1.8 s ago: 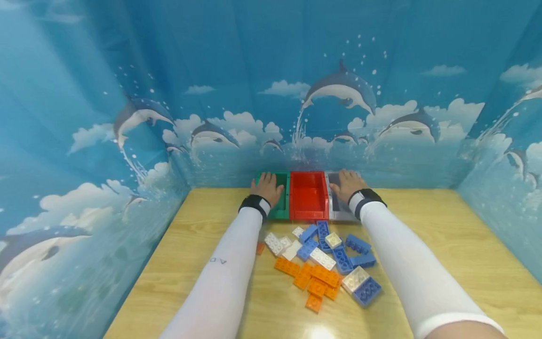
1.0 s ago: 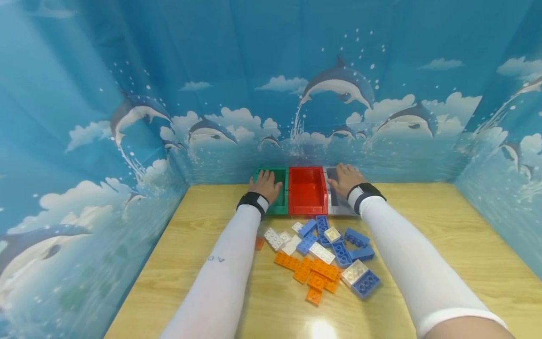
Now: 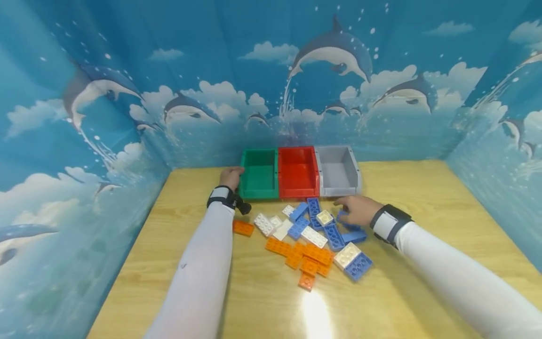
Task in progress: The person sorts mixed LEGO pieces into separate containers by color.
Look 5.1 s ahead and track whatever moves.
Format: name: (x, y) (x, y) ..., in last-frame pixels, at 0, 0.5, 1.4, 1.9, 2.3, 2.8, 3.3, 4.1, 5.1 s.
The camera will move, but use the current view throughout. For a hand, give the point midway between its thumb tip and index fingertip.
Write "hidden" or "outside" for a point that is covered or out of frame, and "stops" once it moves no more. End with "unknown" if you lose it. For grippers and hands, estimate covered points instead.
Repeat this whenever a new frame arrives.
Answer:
blue 2x4 brick: (346, 220) (337, 172) (331, 173) (337, 175) stops
small cream square brick: (324, 218) (324, 218) (324, 218) (323, 217) (318, 200) hidden hidden (294, 172) (294, 172)
blue 2x4 brick: (318, 223) (318, 223) (318, 223) (318, 223) (318, 223) (318, 223) (318, 223) (320, 221) (333, 161)
right hand: (335, 211) (330, 179) (325, 166) (314, 219) (312, 205) (290, 174) (287, 178) (315, 220) (327, 165)

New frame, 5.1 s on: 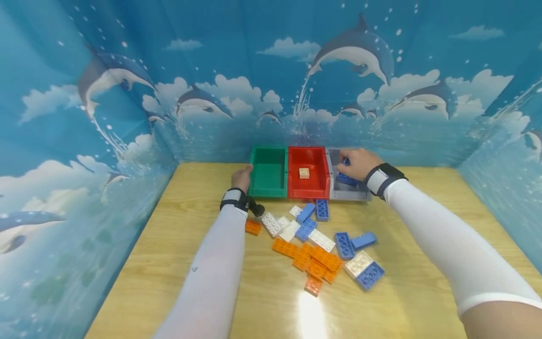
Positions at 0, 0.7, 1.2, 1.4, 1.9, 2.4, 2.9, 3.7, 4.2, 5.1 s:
orange 2x4 plate: (252, 228) (252, 228) (252, 228) (252, 228) (252, 228) (253, 229) hidden hidden (270, 179) (270, 179)
white 2x4 brick: (271, 223) (271, 223) (271, 223) (271, 223) (271, 223) (271, 223) (271, 223) (271, 223) (271, 223) (295, 206)
left hand: (248, 168) (248, 168) (248, 170) (249, 170) (254, 206) (252, 232) (278, 168) (279, 172) (282, 204) (296, 213)
right hand: (339, 167) (343, 163) (365, 165) (366, 166) stops

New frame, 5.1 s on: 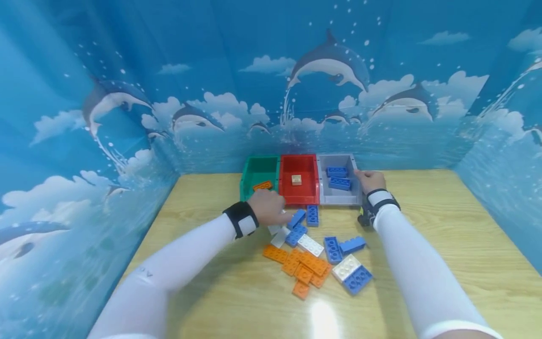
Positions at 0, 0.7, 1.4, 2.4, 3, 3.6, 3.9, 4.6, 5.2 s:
white 2x4 brick: (284, 211) (287, 199) (291, 186) stops
light blue long brick: (352, 245) (352, 245) (352, 245) (352, 245) (348, 234) (332, 177) stops
blue 2x4 brick: (313, 216) (313, 216) (313, 216) (313, 216) (313, 216) (313, 216) (313, 216) (311, 215) (330, 225)
left hand: (282, 217) (309, 189) (259, 163) (244, 175) (244, 175) (243, 175) stops
right hand: (358, 172) (358, 172) (358, 172) (340, 216) (347, 237) (331, 177) (332, 175) (308, 211) (325, 227)

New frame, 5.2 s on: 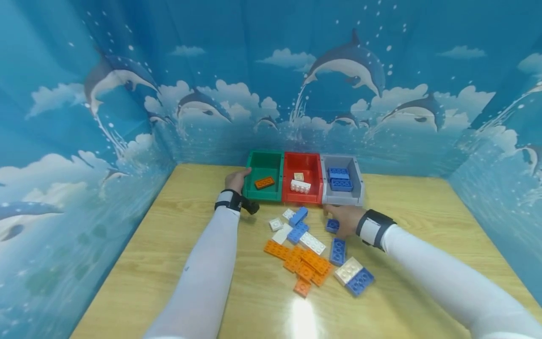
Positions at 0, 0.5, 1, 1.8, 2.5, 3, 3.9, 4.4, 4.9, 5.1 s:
blue 2x4 brick: (332, 225) (341, 191) stops
cream 2x4 plate: (348, 271) (348, 271) (348, 271) (348, 271) (345, 240) (306, 186) stops
left hand: (245, 173) (244, 173) (247, 172) (247, 171) (247, 172) (246, 170) (245, 170) (246, 169) (264, 172) (281, 219)
right hand: (327, 227) (339, 199) (326, 182) (333, 236) (334, 241) (302, 190) (312, 166) (356, 171) (359, 177) (358, 176)

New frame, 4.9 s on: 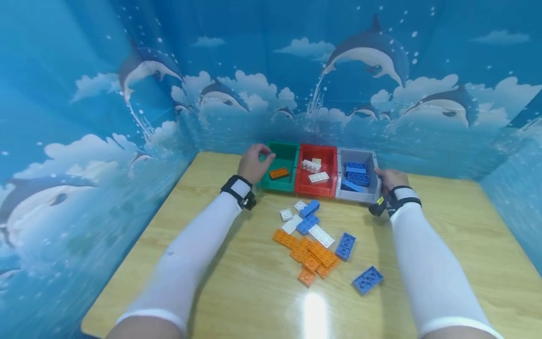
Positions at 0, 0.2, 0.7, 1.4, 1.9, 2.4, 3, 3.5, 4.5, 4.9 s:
orange 2x4 plate: (285, 239) (285, 239) (288, 248) (290, 230) hidden hidden (281, 164) stops
left hand: (278, 163) (292, 210) (289, 252) (293, 230) (285, 161) (287, 165) (284, 207) (275, 220) (318, 175) (318, 178)

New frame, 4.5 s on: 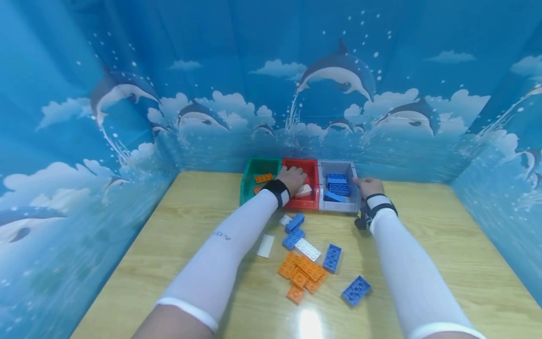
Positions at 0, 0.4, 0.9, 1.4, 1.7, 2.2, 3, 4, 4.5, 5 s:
smooth white tile: (266, 246) (266, 246) (266, 246) (267, 244) (264, 246) (286, 215) hidden (296, 181) stops
light blue long brick: (295, 223) (295, 223) (295, 223) (295, 223) (295, 223) (295, 223) (295, 223) (302, 215) (332, 195) (349, 181)
left hand: (300, 187) (301, 189) (298, 201) (269, 245) (262, 250) (290, 219) (304, 182) (306, 216) (334, 198) (349, 186)

